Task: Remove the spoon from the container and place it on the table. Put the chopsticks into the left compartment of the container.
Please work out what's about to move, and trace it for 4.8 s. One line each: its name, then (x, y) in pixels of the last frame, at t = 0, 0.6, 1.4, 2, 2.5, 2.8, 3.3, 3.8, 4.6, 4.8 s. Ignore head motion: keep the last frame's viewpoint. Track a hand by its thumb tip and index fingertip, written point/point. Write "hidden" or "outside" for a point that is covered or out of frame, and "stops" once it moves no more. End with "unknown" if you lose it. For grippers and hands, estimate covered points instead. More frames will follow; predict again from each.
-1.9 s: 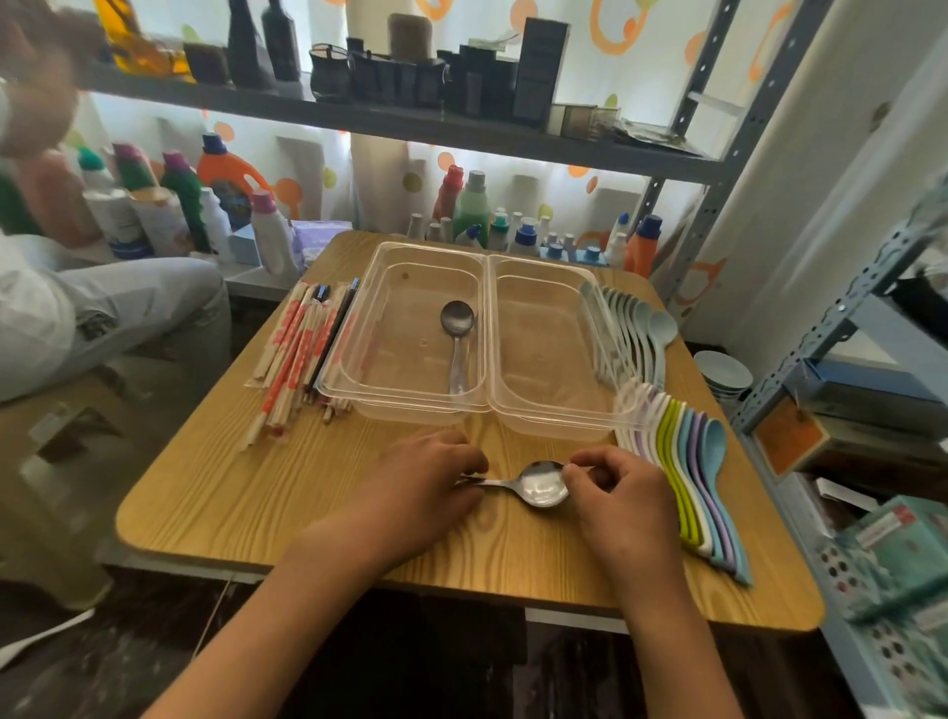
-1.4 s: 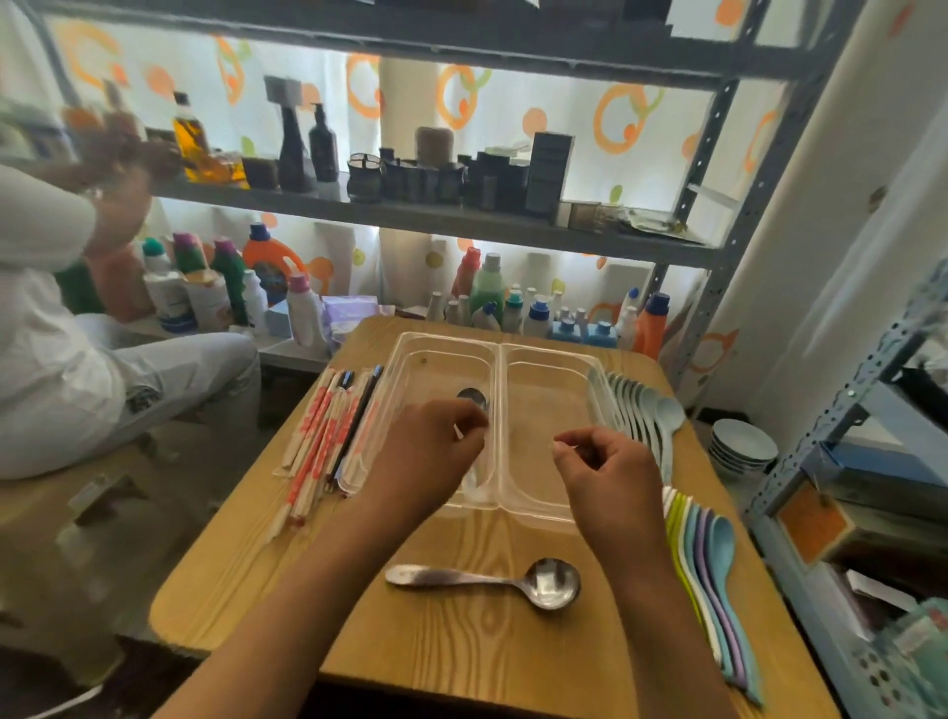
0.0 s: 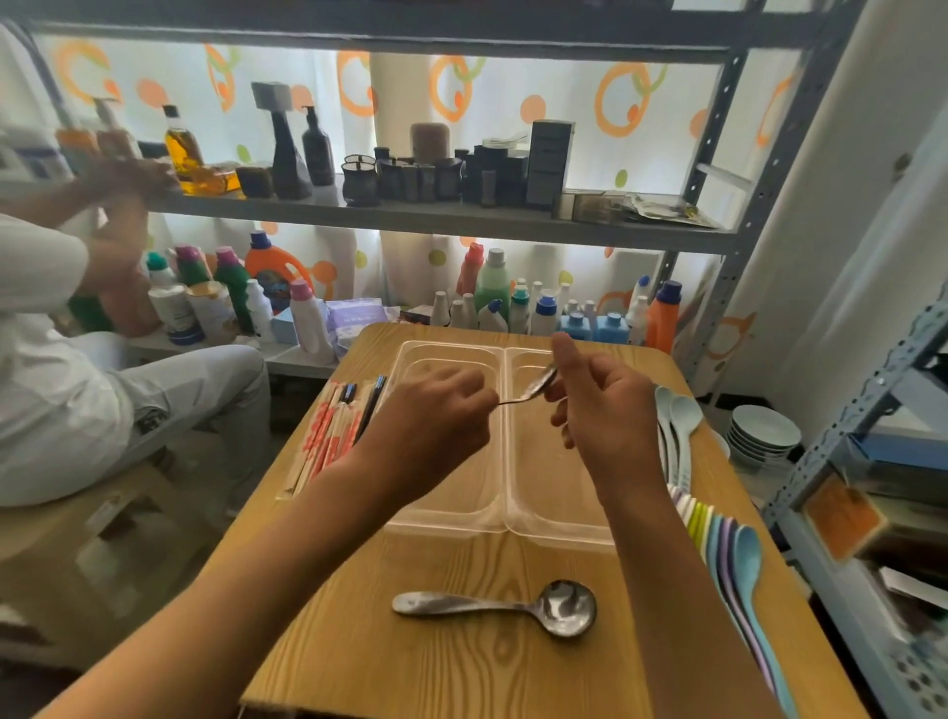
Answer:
metal soup spoon: (511, 400) (520, 571) (521, 607) (470, 604) stops
bunch of wrapped chopsticks: (310, 437) (310, 437) (310, 437) (310, 437) (310, 437) (308, 467) (303, 472) (323, 444) stops
left hand: (481, 418)/(482, 418) (512, 573)/(518, 564) (513, 594)/(517, 587) (451, 530)/(461, 527) (314, 434)/(310, 430) (339, 438)/(304, 431) (336, 442)/(321, 430) (331, 439)/(321, 441) (323, 448)/(303, 435) (327, 444)/(308, 437)
right hand: (563, 341)/(547, 363) (585, 545)/(583, 523) (572, 588)/(583, 566) (528, 517)/(526, 514) (385, 348)/(379, 365) (367, 342)/(368, 365) (370, 342)/(368, 360) (376, 352)/(374, 369) (375, 361)/(376, 379) (376, 360)/(378, 380)

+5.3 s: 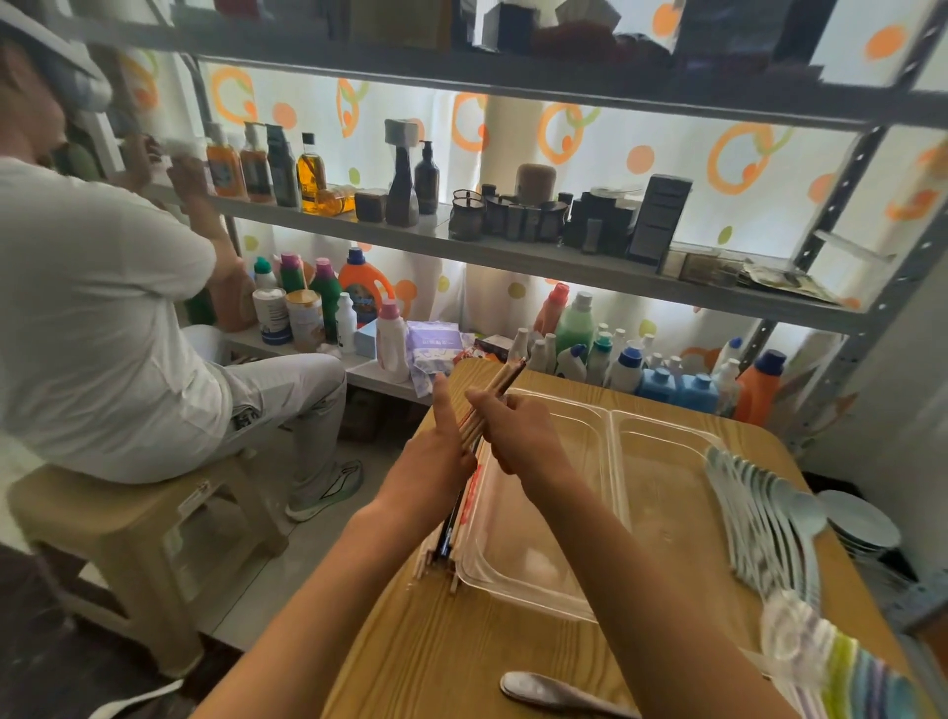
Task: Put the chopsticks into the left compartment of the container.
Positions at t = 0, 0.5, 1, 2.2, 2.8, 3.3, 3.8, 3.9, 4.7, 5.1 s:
bunch of wrapped chopsticks: (471, 427) (518, 416) (588, 398) (525, 508) stops
bunch of wrapped and black chopsticks: (444, 537) (444, 537) (444, 537) (442, 492) (440, 491) (418, 453) (480, 411) (499, 405) (563, 384) (553, 467)
left hand: (481, 449)/(442, 365) (520, 431)/(491, 345) (459, 443)/(459, 444) (458, 493)/(449, 486) (466, 485)/(449, 474) (439, 446)/(411, 442) (507, 438)/(492, 377) (521, 441)/(496, 359) (476, 418)/(473, 423) (477, 498)/(445, 484)
right hand: (473, 385)/(470, 410) (502, 385)/(502, 410) (582, 329)/(592, 346) (523, 421)/(536, 433) (509, 431)/(527, 441) (495, 422)/(511, 444) (477, 353)/(486, 388) (489, 356)/(504, 393) (561, 330)/(564, 355) (542, 412)/(556, 420)

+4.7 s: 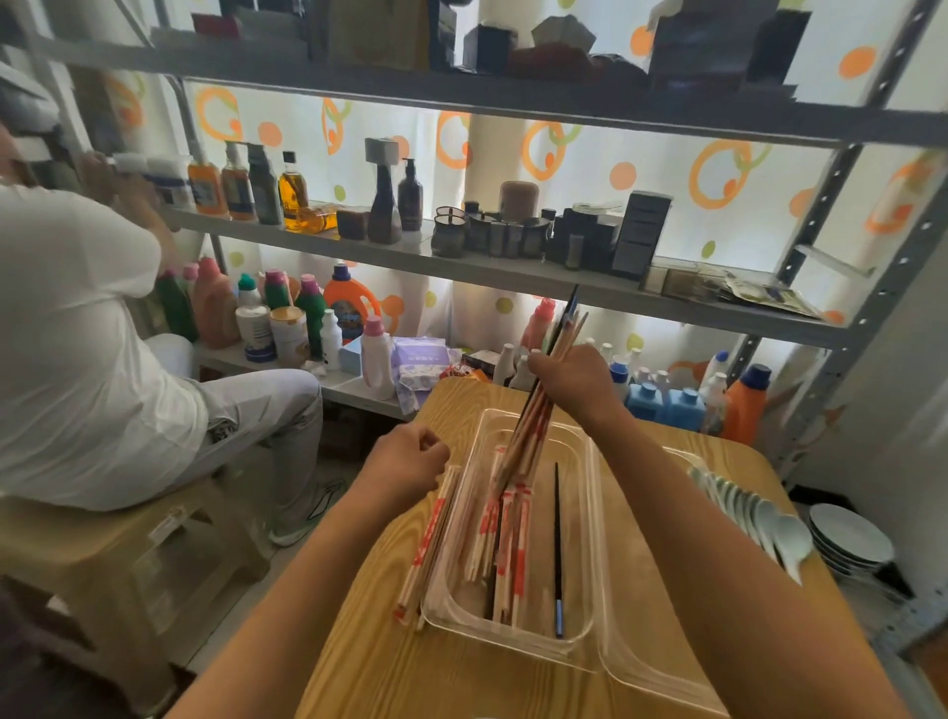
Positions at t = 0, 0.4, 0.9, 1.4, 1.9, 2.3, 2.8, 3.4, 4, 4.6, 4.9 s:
bunch of wrapped and black chopsticks: (536, 408) (531, 492) (525, 530) (527, 543) (527, 543) (527, 543) (527, 543) (527, 543) (527, 543) (527, 543) (519, 536)
small bunch of wrapped chopsticks: (430, 541) (430, 541) (419, 530) (417, 507) (388, 536) (392, 483) (536, 448) (534, 505) (535, 557) (522, 574) (520, 569)
left hand: (446, 444)/(444, 450) (450, 527)/(418, 511) (447, 530)/(423, 500) (415, 525)/(410, 507) (396, 532)/(383, 515) (391, 480)/(382, 466) (517, 466)/(514, 441) (453, 453)/(458, 482) (437, 442)/(457, 452) (464, 460)/(463, 453) (464, 462)/(463, 453)
right hand: (533, 352)/(537, 378) (518, 436)/(532, 444) (502, 457)/(529, 463) (502, 453)/(521, 467) (510, 449)/(516, 476) (499, 442)/(499, 478) (523, 395)/(526, 408) (511, 453)/(532, 462) (498, 474)/(498, 476) (471, 532)/(476, 511) (464, 587)/(462, 529)

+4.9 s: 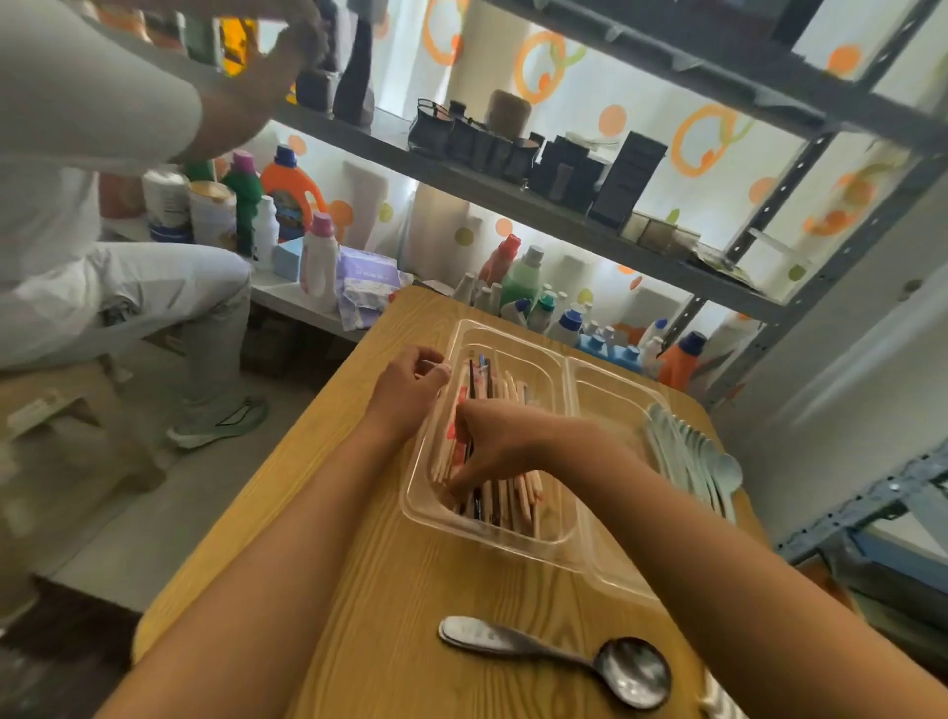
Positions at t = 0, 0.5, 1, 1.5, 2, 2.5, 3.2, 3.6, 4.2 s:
bunch of wrapped and black chopsticks: (483, 452) (476, 438) (474, 435) (478, 432) (478, 432) (468, 436) (471, 437) (465, 439) (475, 431)
small bunch of wrapped chopsticks: (512, 474) (512, 474) (512, 474) (512, 474) (514, 466) (486, 443) (499, 442) stops
right hand: (443, 487)/(439, 432) (479, 505)/(462, 447) (463, 483)/(463, 440) (480, 485)/(474, 436) (488, 459)/(489, 416) (475, 409)/(487, 416) (473, 497)/(472, 397) (451, 478)/(459, 377) (488, 483)/(485, 384)

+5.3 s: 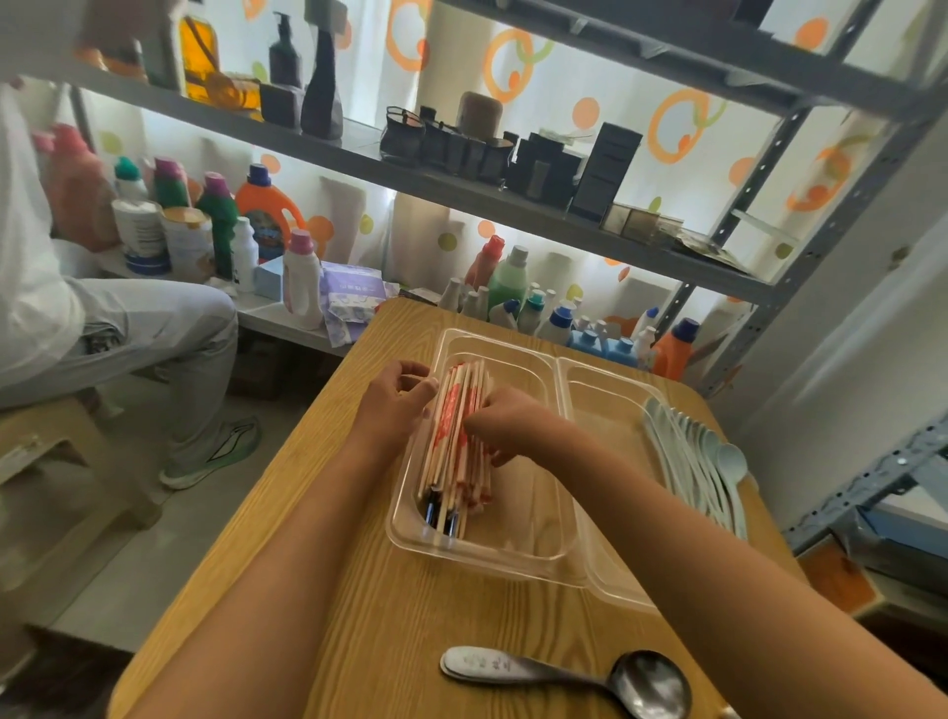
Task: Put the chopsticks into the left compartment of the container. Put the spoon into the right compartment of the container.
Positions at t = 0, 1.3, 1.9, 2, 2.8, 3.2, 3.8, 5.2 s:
small bunch of wrapped chopsticks: (480, 445) (459, 423) stops
stack of green, blue and purple plastic spoons: hidden (798, 682) (798, 682) (803, 686) (818, 681) (819, 671) (846, 670) (595, 429)
left hand: (435, 377)/(432, 368) (816, 431)/(819, 414) (902, 577)/(924, 566) (899, 572)/(925, 563) (869, 550)/(887, 537) (852, 548)/(872, 536) (855, 542)/(884, 536) (580, 403)/(569, 383)
right hand: (460, 420)/(466, 427) (826, 476)/(808, 451) (805, 661)/(817, 660) (797, 665)/(815, 651) (783, 691)/(798, 655) (790, 679)/(799, 639) (817, 682)/(823, 637) (570, 420)/(590, 418)

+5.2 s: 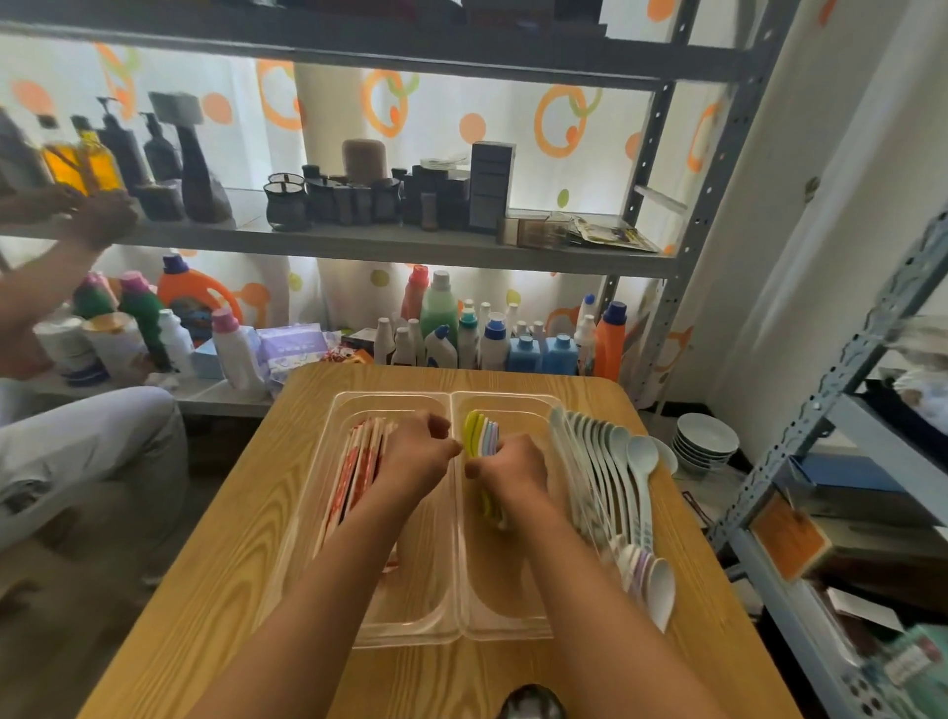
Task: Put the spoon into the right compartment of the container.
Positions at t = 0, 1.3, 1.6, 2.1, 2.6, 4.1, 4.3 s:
stack of green, blue and purple plastic spoons: (484, 463) (488, 476) (502, 514) stops
stack of white and pink plastic spoons: (646, 586) (646, 586) (646, 586) (646, 586) (634, 626) (682, 531) (593, 466)
left hand: (462, 442)/(452, 424) (472, 460)/(460, 426) (484, 443)/(482, 421) (593, 481)/(617, 462) (630, 495)/(646, 485) (551, 470)/(578, 460) (498, 455)/(513, 420)
right hand: (463, 458)/(487, 448) (509, 468)/(502, 458) (526, 447)/(516, 448) (676, 559)/(662, 562) (601, 651)/(662, 618) (661, 569)/(677, 549) (575, 497)/(599, 468)

